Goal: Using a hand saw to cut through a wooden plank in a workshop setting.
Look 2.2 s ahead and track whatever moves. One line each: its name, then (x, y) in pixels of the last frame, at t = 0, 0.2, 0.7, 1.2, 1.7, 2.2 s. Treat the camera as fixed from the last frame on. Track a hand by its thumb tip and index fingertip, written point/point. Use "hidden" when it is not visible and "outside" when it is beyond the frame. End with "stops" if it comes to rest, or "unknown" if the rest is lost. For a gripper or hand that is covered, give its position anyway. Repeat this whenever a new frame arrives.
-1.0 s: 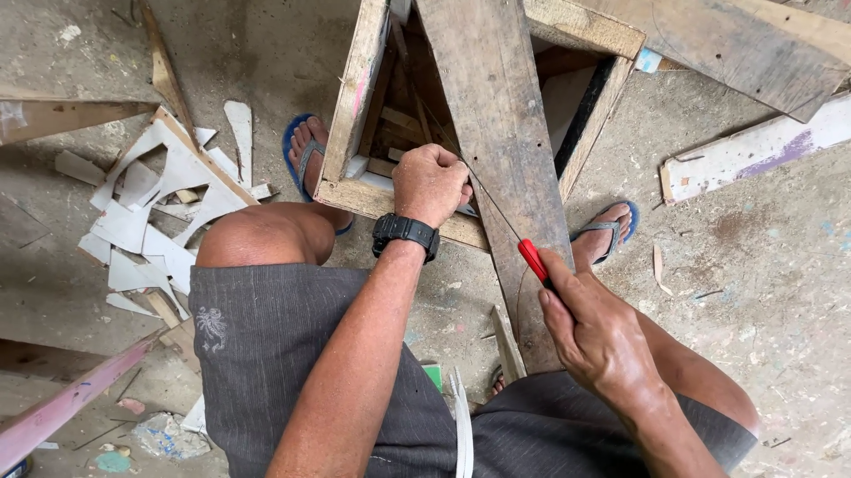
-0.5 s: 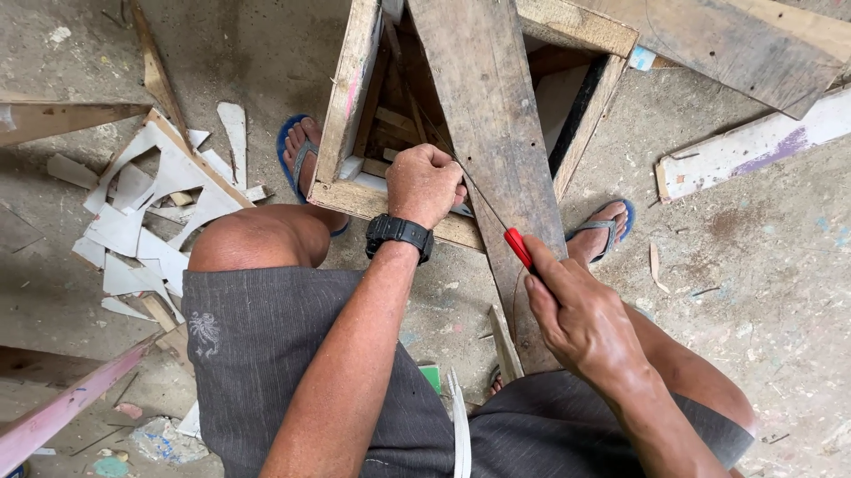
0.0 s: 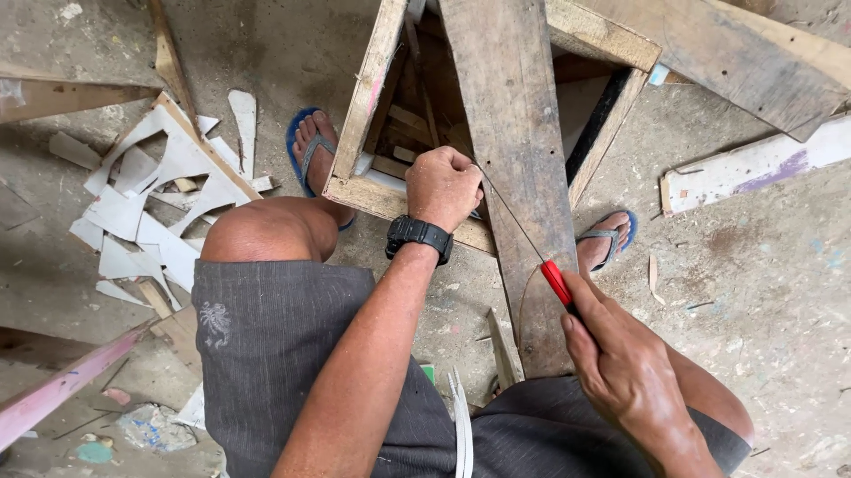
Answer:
thin hand saw with red handle: (547, 264) (543, 265) (546, 272) (521, 233) (535, 250) (533, 252)
left hand: (466, 179)/(478, 181) (468, 178)/(478, 180) (466, 176)/(478, 179) (473, 177)/(484, 178) (471, 188)/(475, 195) (496, 211)/(493, 217)
right hand: (568, 326)/(570, 271) (563, 321)/(565, 269) (567, 330)/(568, 276) (540, 288)/(542, 239) (555, 304)/(559, 256) (550, 307)/(555, 258)

